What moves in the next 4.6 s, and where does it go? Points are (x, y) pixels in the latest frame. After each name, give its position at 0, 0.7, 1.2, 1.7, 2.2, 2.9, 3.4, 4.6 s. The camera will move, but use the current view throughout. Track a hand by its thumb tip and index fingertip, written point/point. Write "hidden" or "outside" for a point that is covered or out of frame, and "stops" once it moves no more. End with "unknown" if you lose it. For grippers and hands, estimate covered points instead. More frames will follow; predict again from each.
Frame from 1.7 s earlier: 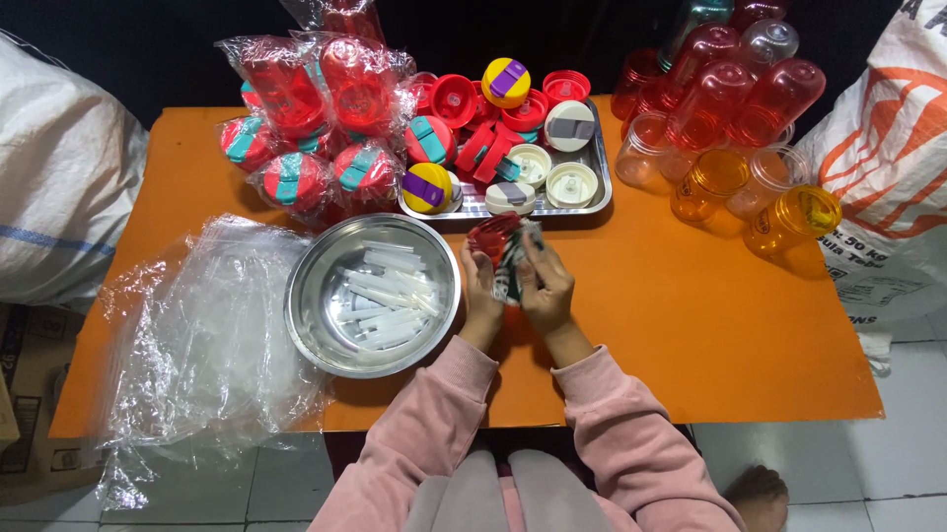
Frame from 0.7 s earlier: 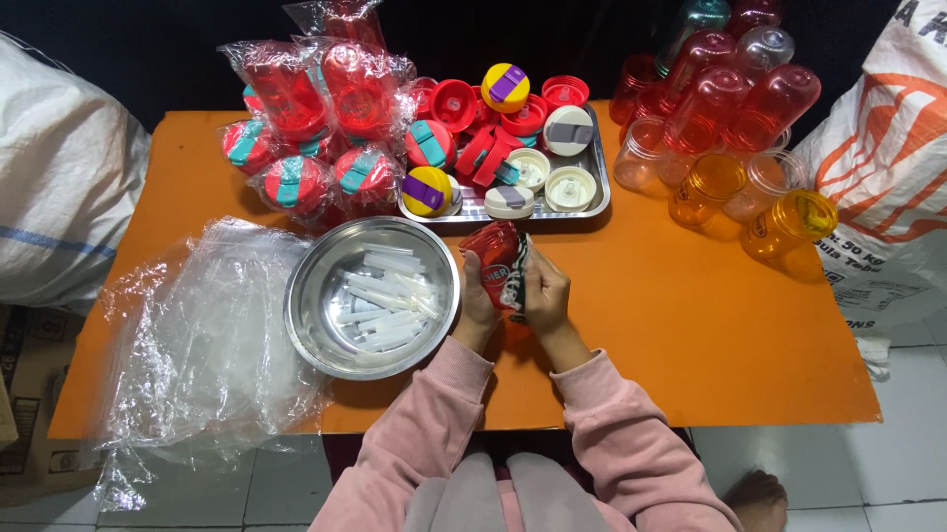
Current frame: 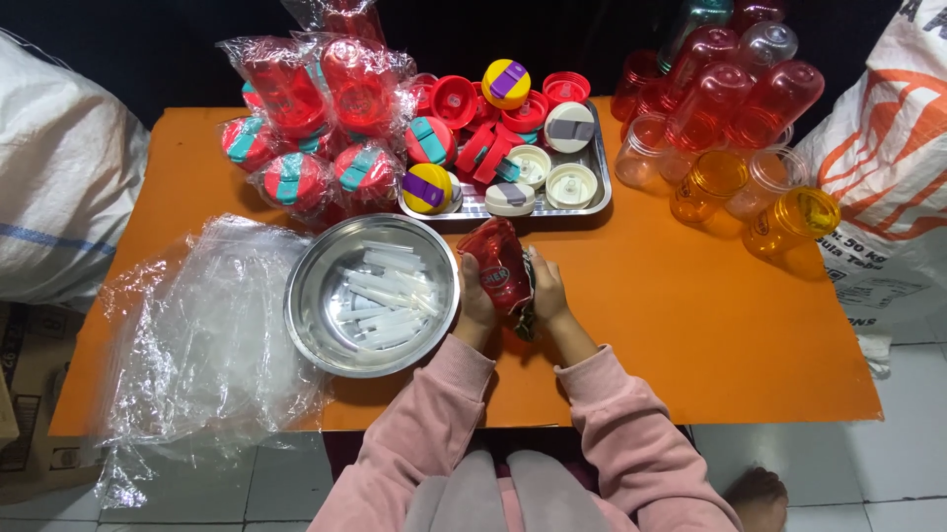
red translucent plastic bottle: (499, 265) (512, 272) stops
green and white patterned cloth: (527, 299) (552, 260) (553, 258) (551, 259) (546, 260) (552, 258) (554, 256) (548, 265)
left hand: (466, 253)/(494, 222) (478, 247)/(512, 242) (497, 253)/(507, 227) (505, 255)/(497, 230) (507, 255)/(495, 231) (483, 250)/(504, 222) (487, 254)/(510, 225) (484, 243)/(501, 226)
right hand: (534, 246)/(518, 274) (548, 248)/(555, 248) (543, 253)/(540, 247) (536, 251)/(534, 247) (529, 257)/(525, 252) (533, 254)/(530, 249) stops

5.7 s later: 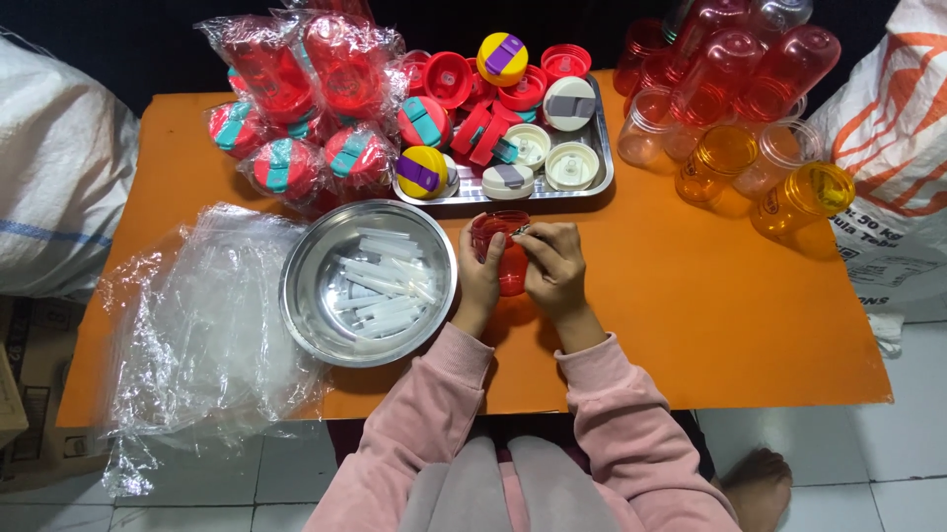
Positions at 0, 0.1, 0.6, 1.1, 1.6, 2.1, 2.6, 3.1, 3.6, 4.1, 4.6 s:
left hand: (500, 234)/(485, 213) (498, 233)/(490, 212) (495, 230)/(502, 205) (473, 231)/(490, 210) (486, 233)/(497, 208) (474, 229)/(500, 217) (491, 234)/(494, 210) (503, 239)/(486, 214) (500, 238)/(493, 213) (509, 245)/(497, 208) (494, 235)/(493, 210)

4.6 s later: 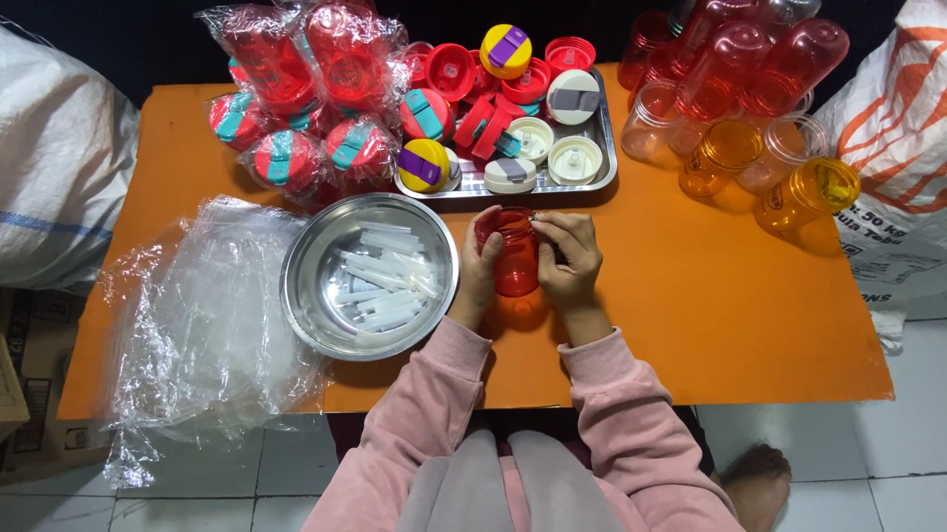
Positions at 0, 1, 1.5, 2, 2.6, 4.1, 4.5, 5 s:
red translucent plastic bottle: (512, 253) (512, 252) (513, 253) (514, 251) (512, 248) (518, 251) (518, 247) (529, 244)
green and white patterned cloth: (534, 222) (526, 230) (526, 230) (534, 227) (526, 226) (555, 256) (560, 238) (572, 236)
left hand: (497, 230)/(496, 204) (502, 234)/(493, 207) (505, 239)/(494, 203) (498, 232)/(496, 210) (500, 228)/(494, 200) (511, 252)/(505, 201) (522, 259)/(497, 201) (556, 271)/(520, 207)
right hand: (543, 226)/(532, 226) (535, 238)/(523, 240) (536, 238)/(523, 239) (546, 233)/(532, 234) (537, 232)/(524, 231) (552, 229)/(542, 222) (551, 222)/(566, 195) (569, 218)/(563, 205)

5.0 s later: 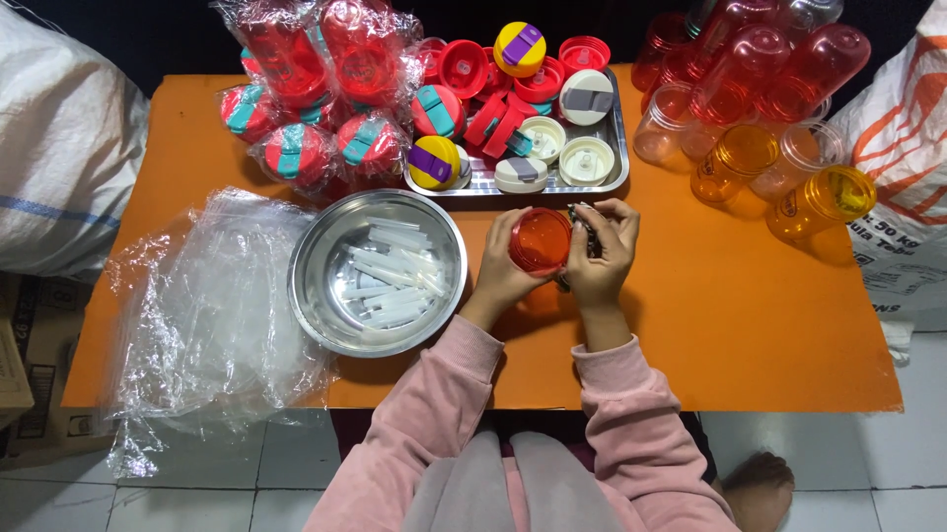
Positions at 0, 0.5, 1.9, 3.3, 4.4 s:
red translucent plastic bottle: (540, 244) (543, 252) (516, 229) (533, 242) (531, 235)
green and white patterned cloth: (584, 238) (572, 234) (532, 249) (556, 228) (569, 263)
left hand: (566, 273)/(532, 206) (565, 283)/(544, 217) (541, 248)/(499, 205) (563, 266)/(527, 206) (559, 258)/(504, 203)
right hand: (582, 219)/(577, 206) (563, 224)/(560, 216) (529, 241)/(524, 247) (570, 229)/(555, 233) (574, 233)/(563, 217)

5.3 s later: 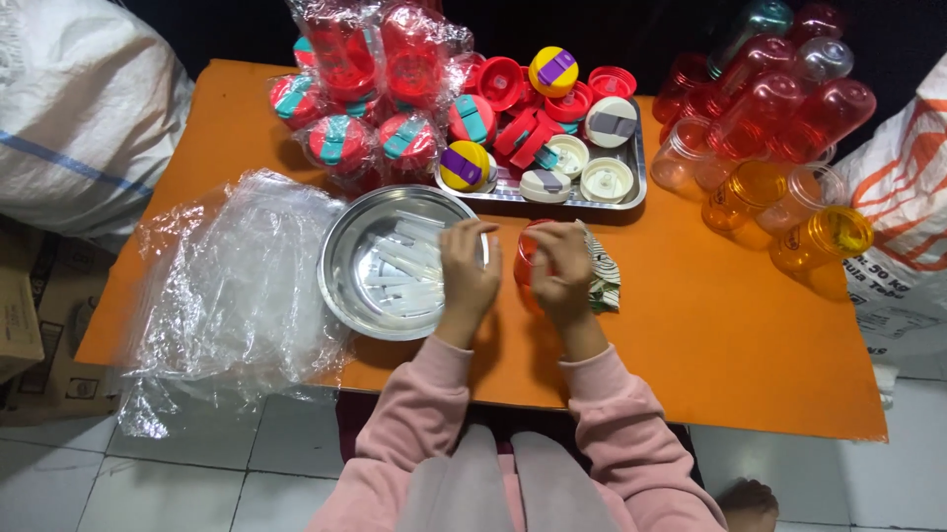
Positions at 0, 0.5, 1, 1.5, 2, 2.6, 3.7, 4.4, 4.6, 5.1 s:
green and white patterned cloth: (601, 272) (601, 272) (601, 272) (601, 272) (589, 275) (610, 236) (572, 237) (571, 259) (585, 247) (563, 239)
short translucent white straw: hidden hidden hidden (507, 233) (538, 189) (542, 226) (533, 234) (548, 231) (559, 231) (539, 254)
left hand: (495, 239)/(498, 228) (421, 296)/(403, 270) (425, 288)/(404, 268) (503, 258)/(507, 248) (538, 202)/(542, 193) (534, 240)/(547, 231) (530, 245)/(541, 235) (542, 242)/(551, 231) (549, 247)/(557, 231) (541, 248)/(539, 229)
right hand: (542, 245)/(524, 235) (433, 305)/(430, 269) (440, 287)/(431, 265) (502, 242)/(506, 238) (572, 281)/(573, 227) (609, 226)/(613, 229) (583, 238)/(587, 220) (568, 243)/(579, 265) (596, 223)/(589, 235) (535, 249)/(551, 242)

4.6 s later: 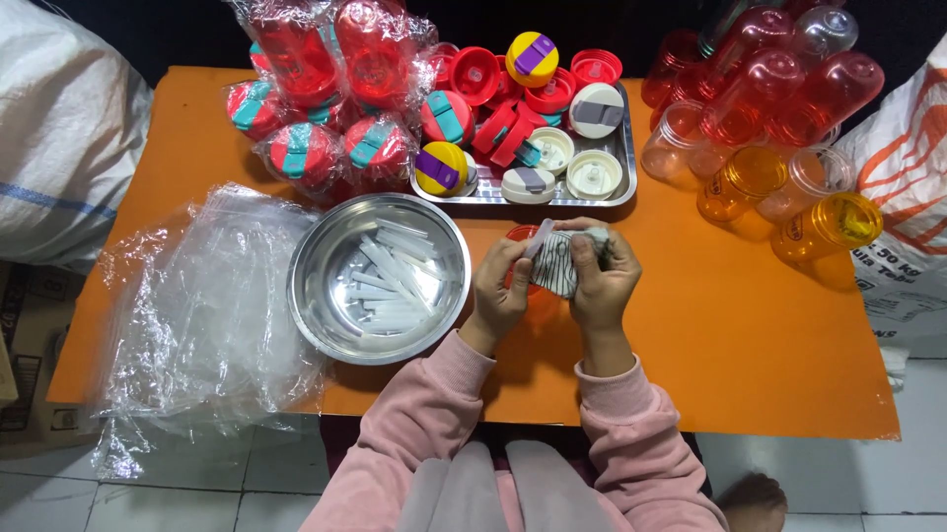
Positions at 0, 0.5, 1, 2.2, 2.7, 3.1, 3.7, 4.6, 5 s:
green and white patterned cloth: (564, 259) (541, 249) (537, 247) (514, 279) (558, 247) (573, 244) (537, 250) (563, 251) (568, 254)
short translucent white straw: (537, 241) (518, 264) hidden (485, 255) (496, 241) (543, 263) hidden hidden (536, 256)
left hand: (527, 259)/(535, 240) (520, 258)/(517, 237) (512, 246)/(506, 225) (454, 233)/(445, 218) (492, 246)/(519, 248) (536, 266)/(541, 284) (516, 252)/(515, 285) (537, 262)/(532, 288) (535, 259)/(533, 260)
right hand: (575, 233)/(569, 245) (512, 261)/(529, 252) (511, 250)/(523, 249) (501, 275)/(505, 266) (553, 245)/(557, 239) (556, 251)/(558, 265) (524, 261)/(529, 262) (560, 243)/(561, 244) (591, 230)/(578, 235)

